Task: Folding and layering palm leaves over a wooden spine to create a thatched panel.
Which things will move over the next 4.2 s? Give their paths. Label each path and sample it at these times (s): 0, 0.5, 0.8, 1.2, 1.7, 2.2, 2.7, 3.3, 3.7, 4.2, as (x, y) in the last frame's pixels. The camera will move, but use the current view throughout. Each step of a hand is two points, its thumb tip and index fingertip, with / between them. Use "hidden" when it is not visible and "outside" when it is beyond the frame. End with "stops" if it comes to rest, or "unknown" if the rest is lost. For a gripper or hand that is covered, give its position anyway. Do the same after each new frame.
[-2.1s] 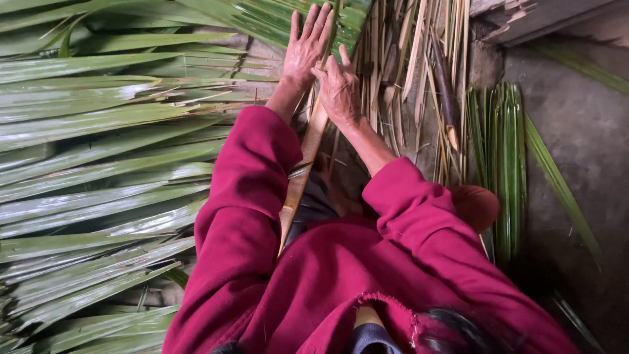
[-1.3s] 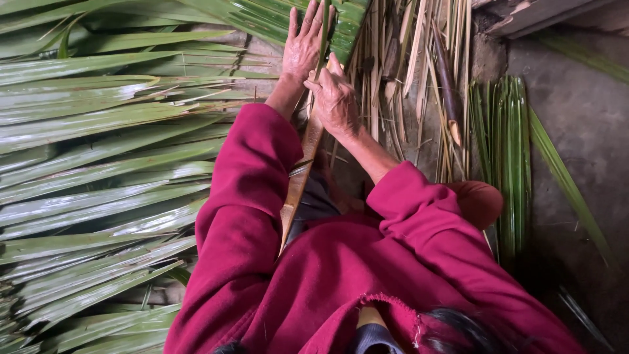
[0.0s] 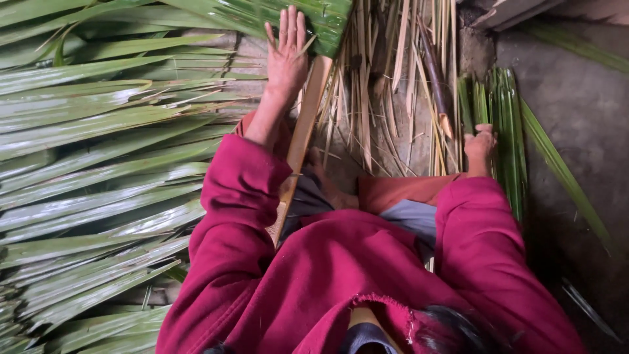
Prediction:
green palm leaf bunch: (476, 110) (447, 118) (439, 111) (426, 109) (407, 104) (403, 101) (407, 99) (390, 101) (378, 100) (365, 97)
left hand: (294, 49)/(299, 15) (327, 78)/(304, 94) (358, 95)/(351, 94) (379, 78)/(375, 67) (371, 62)/(367, 60) (370, 62)/(369, 64) (379, 60)/(379, 64) (375, 62)/(375, 59) (373, 63)/(372, 54) (368, 70)/(368, 62)
right hand: (470, 140)/(479, 128) (452, 107)/(452, 90) (444, 87)/(441, 77) (410, 73)/(404, 66) (396, 92)/(400, 68) (409, 78)/(419, 52) (407, 89)/(416, 63) (401, 89)/(403, 66) (401, 64)/(404, 55) (395, 66)/(403, 45)

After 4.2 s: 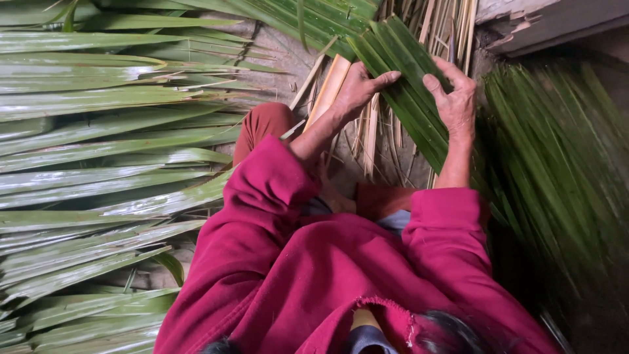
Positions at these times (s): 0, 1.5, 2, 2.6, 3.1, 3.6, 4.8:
green palm leaf bunch: (418, 103) (384, 117) (354, 83) (350, 81) (351, 78) (364, 59) (354, 52)
thatched leaf panel on wooden spine: (346, 25) (346, 25) (346, 25) (346, 25) (345, 24) (353, 18) (354, 11)
long green palm leaf: (418, 61) (427, 83) stops
left hand: (395, 77)/(396, 70) (297, 83)/(302, 83) (302, 40)/(306, 44) (302, 45)/(303, 53) (302, 44)/(301, 48) (312, 18)/(310, 23) (316, 20)/(313, 20)
right hand: (424, 78)/(434, 58) (407, 127)/(392, 98) (362, 89)/(360, 58) (359, 84)/(358, 61) (357, 33)/(381, 15) (374, 14)/(381, 13) (363, 47)/(358, 28)

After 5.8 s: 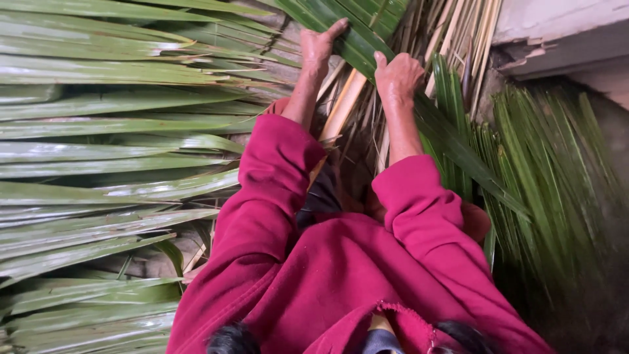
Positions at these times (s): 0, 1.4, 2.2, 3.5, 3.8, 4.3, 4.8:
green palm leaf bunch: (366, 51) (361, 59) (355, 47) (342, 38) (340, 40) (335, 39) (334, 44)
left hand: (344, 24)/(340, 24) (360, 43)/(357, 46) (364, 43)/(361, 48) outside/(317, 14) (318, 4)/(309, 11) (319, 11)/(317, 21) (312, 18)/(319, 34)
right hand: (378, 56)/(392, 74) (365, 47)/(378, 64) (374, 43)/(382, 61) (377, 54)/(378, 53) (376, 53)/(379, 55) (392, 57)/(383, 57) (384, 41)/(403, 26)

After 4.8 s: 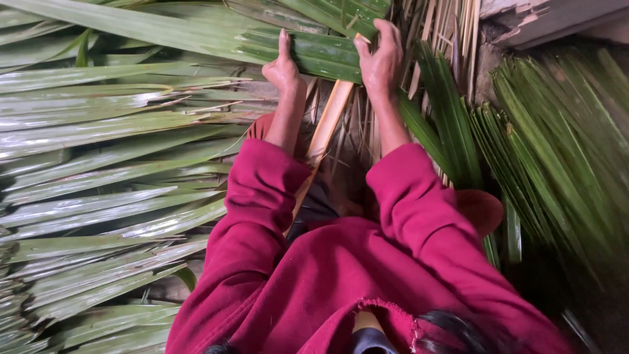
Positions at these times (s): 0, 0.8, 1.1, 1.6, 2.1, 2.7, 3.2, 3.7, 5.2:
green palm leaf bunch: (310, 54) (310, 55) (308, 56) (313, 51) (318, 43) (322, 41) (310, 32) (310, 31) (303, 35)
left hand: (283, 35)/(293, 47) (282, 36)/(294, 57) (285, 40)/(290, 44) (284, 34)/(292, 39) (286, 18)/(301, 33) (290, 5)/(285, 35) (335, 28)/(335, 41) (335, 31)/(334, 38) (338, 35)/(338, 46)
right hand: (359, 41)/(375, 22) (374, 39)/(370, 23) (381, 43)/(373, 25) (377, 67)/(373, 55) (373, 73)/(345, 70) (367, 34)/(385, 39) (359, 34)/(365, 27) (356, 35)/(362, 27) unknown

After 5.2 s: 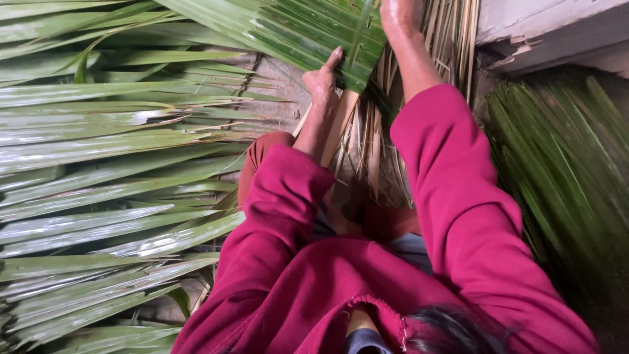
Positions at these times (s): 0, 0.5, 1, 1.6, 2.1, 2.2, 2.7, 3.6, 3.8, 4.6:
green palm leaf bunch: (305, 51) (308, 50) (304, 50) (305, 48) (308, 48) (309, 48) (307, 47) (310, 32) (307, 32) (305, 28)
thatched leaf panel on wooden spine: (354, 34) (353, 34) (350, 34) (348, 32) (350, 33) (349, 33) (348, 30) (358, 24) stops
thin green stitching strip: hidden (376, 72) (369, 89) (345, 78) (340, 68) (336, 76) (329, 80) (291, 86) stops
left hand: (338, 51)/(338, 62) (337, 47)/(338, 60) (338, 49)/(337, 58) (335, 49)/(337, 54) (337, 49)/(337, 56) (337, 49)/(336, 55) (336, 48)/(336, 59) (342, 35)/(341, 45) (338, 38)/(339, 43) (344, 34)/(343, 30)

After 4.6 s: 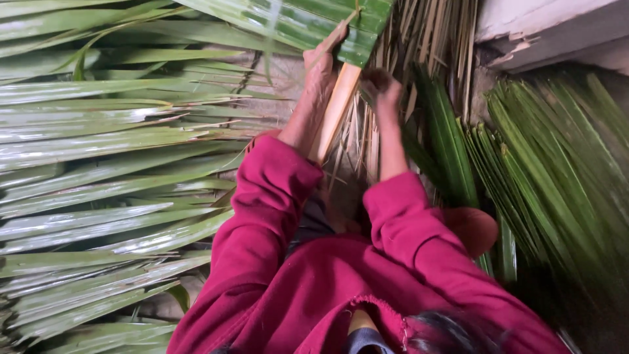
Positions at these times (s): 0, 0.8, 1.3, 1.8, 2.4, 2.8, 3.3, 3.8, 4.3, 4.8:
green palm leaf bunch: (305, 29) (305, 30) (303, 31) (303, 31) (304, 40) (304, 40) (307, 44) (305, 38) (303, 43) (304, 43)
thatched leaf panel on wooden spine: (359, 22) (361, 21) (362, 21) (362, 23) (357, 26) (353, 28) (354, 32) (352, 33) (350, 30) (348, 28)
thin green stitching strip: (269, 54) (269, 54) (269, 54) (269, 54) (269, 54) (345, 59) (341, 52) (327, 51) (342, 51) (339, 30)
left hand: (343, 35)/(342, 31) (340, 36)/(341, 36) (341, 37)/(342, 31) (343, 38)/(342, 46) (338, 45)/(337, 45) (338, 43)/(339, 52) (338, 49)/(336, 53) (336, 50)/(330, 64) (335, 45)/(335, 49) (339, 45)/(338, 53)
right hand: (364, 86)/(364, 76) (362, 60)/(370, 50) (369, 66)/(374, 52) (371, 64)/(373, 46) (375, 54)/(373, 43) (354, 48)/(351, 48) (355, 57)/(353, 57) (331, 83)/(332, 86) (405, 17)/(405, 6) (374, 8)/(368, 6)

